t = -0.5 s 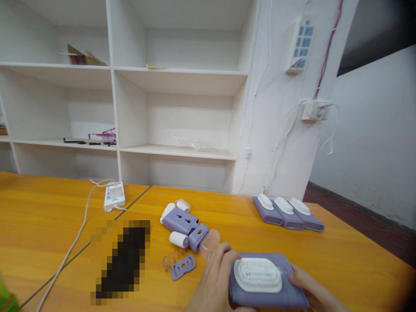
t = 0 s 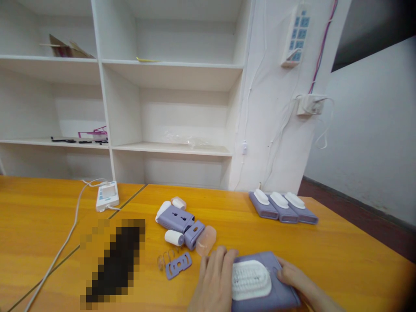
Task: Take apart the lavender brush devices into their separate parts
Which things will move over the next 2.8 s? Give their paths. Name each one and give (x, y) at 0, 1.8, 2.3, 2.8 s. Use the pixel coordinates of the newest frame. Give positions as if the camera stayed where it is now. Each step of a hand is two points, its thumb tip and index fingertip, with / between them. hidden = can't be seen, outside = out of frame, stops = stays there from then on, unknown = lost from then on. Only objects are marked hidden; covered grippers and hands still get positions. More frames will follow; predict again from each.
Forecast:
lavender brush body with white bristles: (254, 282) (242, 306) (239, 306) (240, 311)
lavender end cap: (283, 279) (262, 296) (258, 297) hidden
left hand: (231, 288)/(237, 256) (230, 290)/(240, 265) (229, 298)/(242, 262) (224, 309)/(235, 281)
right hand: (274, 273)/(257, 261) (254, 281)/(245, 273) unknown

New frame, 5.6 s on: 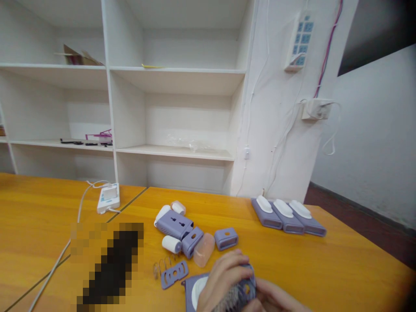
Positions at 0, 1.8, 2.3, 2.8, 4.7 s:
lavender brush body with white bristles: (198, 293) (198, 293) (198, 293) (198, 293) outside
metal coil spring: hidden (211, 294) (219, 274) (185, 222) (214, 271)

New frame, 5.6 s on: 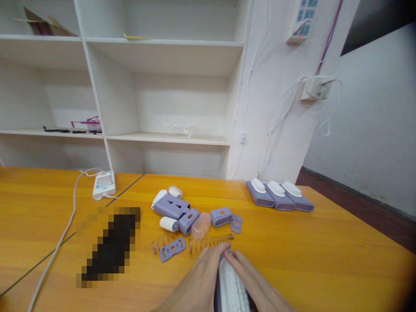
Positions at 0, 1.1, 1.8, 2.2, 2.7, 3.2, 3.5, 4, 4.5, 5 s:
lavender brush body with white bristles: (232, 288) outside (256, 300) (256, 303) (236, 307) (235, 311) outside outside outside (234, 310)
left hand: outside/(229, 248) outside/(228, 249) (230, 298)/(229, 237) (226, 286)/(229, 239) outside/(234, 251) outside/(233, 252) outside/(238, 258) outside/(237, 254) outside/(235, 252) outside/(225, 245)
right hand: outside/(228, 260) outside/(233, 263) (265, 253)/(234, 270) (265, 256)/(231, 269) outside/(236, 260) outside/(239, 263) outside/(236, 268) outside/(232, 266) outside/(235, 269) (229, 308)/(236, 256)

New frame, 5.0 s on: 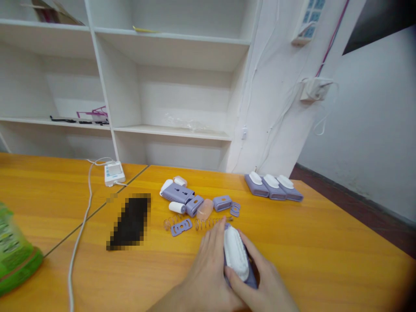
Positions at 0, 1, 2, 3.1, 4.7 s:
lavender brush body with white bristles: (239, 257) (243, 270) (245, 269) (239, 265) (252, 266)
left hand: (250, 298)/(228, 223) outside/(240, 232) (239, 278)/(240, 229) (246, 295)/(231, 227) (256, 303)/(234, 241)
right hand: (230, 266)/(236, 232) (250, 305)/(238, 238) (258, 288)/(244, 243) (241, 292)/(238, 241) (265, 298)/(261, 247)

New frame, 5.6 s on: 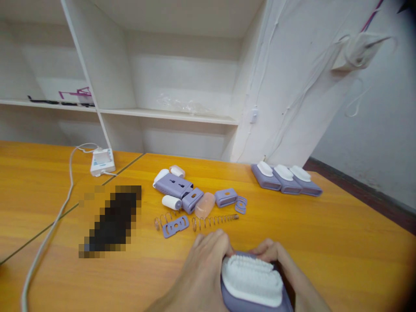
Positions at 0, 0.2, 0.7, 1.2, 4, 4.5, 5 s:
lavender brush body with white bristles: (254, 284) (257, 291) (267, 291) (259, 284) (243, 279) (247, 282) (244, 284)
left hand: (242, 309)/(229, 267) outside/(231, 274) outside/(238, 269) outside/(234, 260) (234, 306)/(238, 233) outside/(244, 244) outside/(235, 242)
right hand: outside/(260, 276) outside/(264, 282) (289, 256)/(271, 262) outside/(255, 256) unknown

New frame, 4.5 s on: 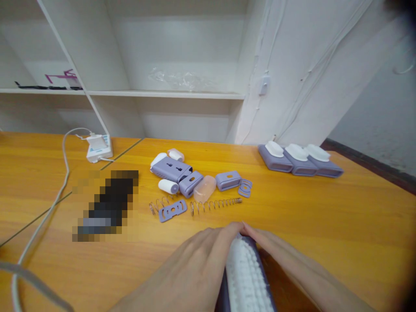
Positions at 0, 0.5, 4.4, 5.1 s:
lavender brush body with white bristles: (247, 277) (243, 277) (208, 175) (208, 175)
lavender brush device with white roller: (275, 157) (275, 157) (274, 229) (279, 214)
left hand: outside/(245, 232) outside/(234, 229) (255, 243)/(251, 209) (194, 190)/(192, 170)

